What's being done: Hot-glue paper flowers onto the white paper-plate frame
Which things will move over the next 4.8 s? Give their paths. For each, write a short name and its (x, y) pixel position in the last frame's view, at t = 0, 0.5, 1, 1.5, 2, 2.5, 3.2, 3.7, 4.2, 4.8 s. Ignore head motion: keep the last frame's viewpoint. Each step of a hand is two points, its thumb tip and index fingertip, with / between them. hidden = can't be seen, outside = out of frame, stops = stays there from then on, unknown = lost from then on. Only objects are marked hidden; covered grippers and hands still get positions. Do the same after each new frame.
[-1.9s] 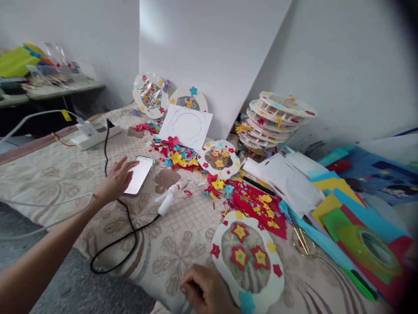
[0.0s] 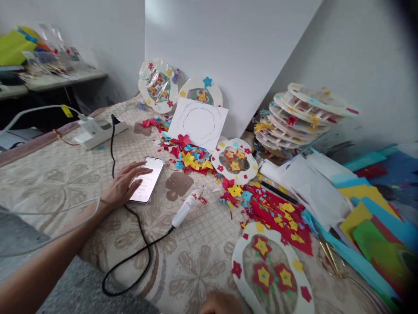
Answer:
left hand: (141, 180)/(150, 172) (116, 185)/(127, 176) (117, 198)/(125, 188) (133, 212)/(140, 200) (132, 209)/(137, 197) (146, 218)/(152, 204) (153, 170)/(157, 161) (154, 168)/(161, 162) (145, 169)/(149, 159) (142, 196)/(129, 180)

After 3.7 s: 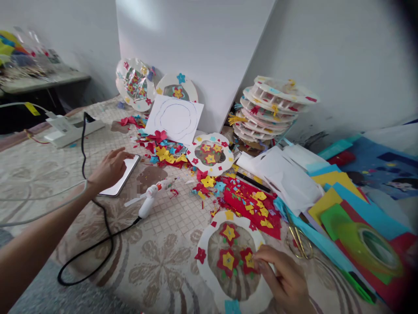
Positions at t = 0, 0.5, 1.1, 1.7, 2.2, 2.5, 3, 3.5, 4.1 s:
left hand: (125, 163)/(133, 157) (113, 163)/(119, 154) (107, 189)/(96, 174) (108, 202)/(105, 190) (108, 205)/(107, 194) (108, 205)/(108, 194) (113, 196)/(99, 181) (122, 193)/(114, 176) (109, 195)/(102, 181)
right hand: (261, 263)/(254, 261) (258, 260)/(250, 258) (256, 260)/(249, 257) (256, 260)/(250, 257) stops

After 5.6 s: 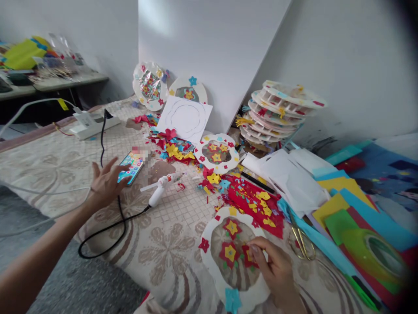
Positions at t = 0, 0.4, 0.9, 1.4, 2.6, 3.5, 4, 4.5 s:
white plate frame with three red-and-yellow center flowers: (235, 253) (235, 253) (235, 253) (235, 253) (235, 253) (235, 253) (235, 253) (227, 256)
left hand: (127, 176)/(129, 169) (115, 166)/(115, 161) (133, 158)/(132, 154) (131, 169)/(120, 155) (126, 173)/(110, 160) unknown
right hand: (254, 248)/(249, 248) (253, 247)/(248, 248) (253, 246)/(247, 248) (254, 246)/(248, 249) (255, 251)/(249, 253) (277, 243)/(273, 243) (284, 249)/(279, 247) (278, 262)/(274, 250)

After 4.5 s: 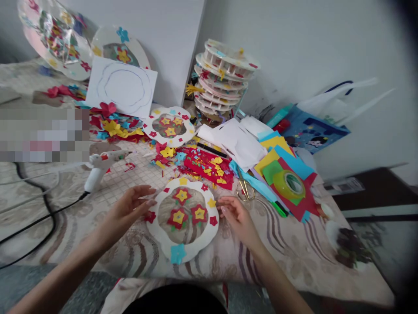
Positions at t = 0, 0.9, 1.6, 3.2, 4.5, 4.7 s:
white plate frame with three red-and-yellow center flowers: (183, 217) (177, 198) (173, 197) (177, 198) (191, 183) (192, 193)
left hand: (154, 199)/(151, 191) (153, 200)/(156, 194) (147, 199)/(149, 194) (157, 200)/(152, 197) (165, 204)/(170, 192) (163, 205)/(171, 191)
right hand: (223, 208)/(222, 200) (217, 192)/(214, 185) (214, 175)/(206, 176) (244, 169)/(239, 171) (231, 179)/(225, 189) (238, 170)/(224, 177)

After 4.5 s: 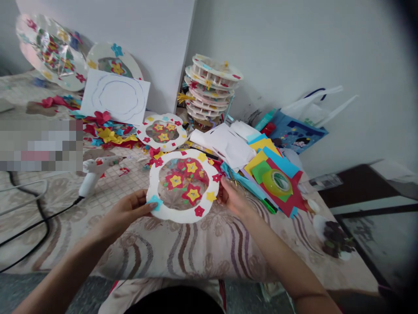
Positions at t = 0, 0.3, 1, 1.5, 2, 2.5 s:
white plate frame with three red-and-yellow center flowers: (184, 184) (185, 194) (183, 210) (179, 229) stops
left hand: (158, 204)/(163, 193) (157, 205)/(164, 192) (155, 196)/(158, 180) (146, 197)/(144, 183) unknown
right hand: (221, 178)/(216, 188) (226, 169)/(215, 177) (211, 200)/(211, 188) (211, 205)/(207, 199) (211, 177)/(211, 181) (199, 156)/(195, 157)

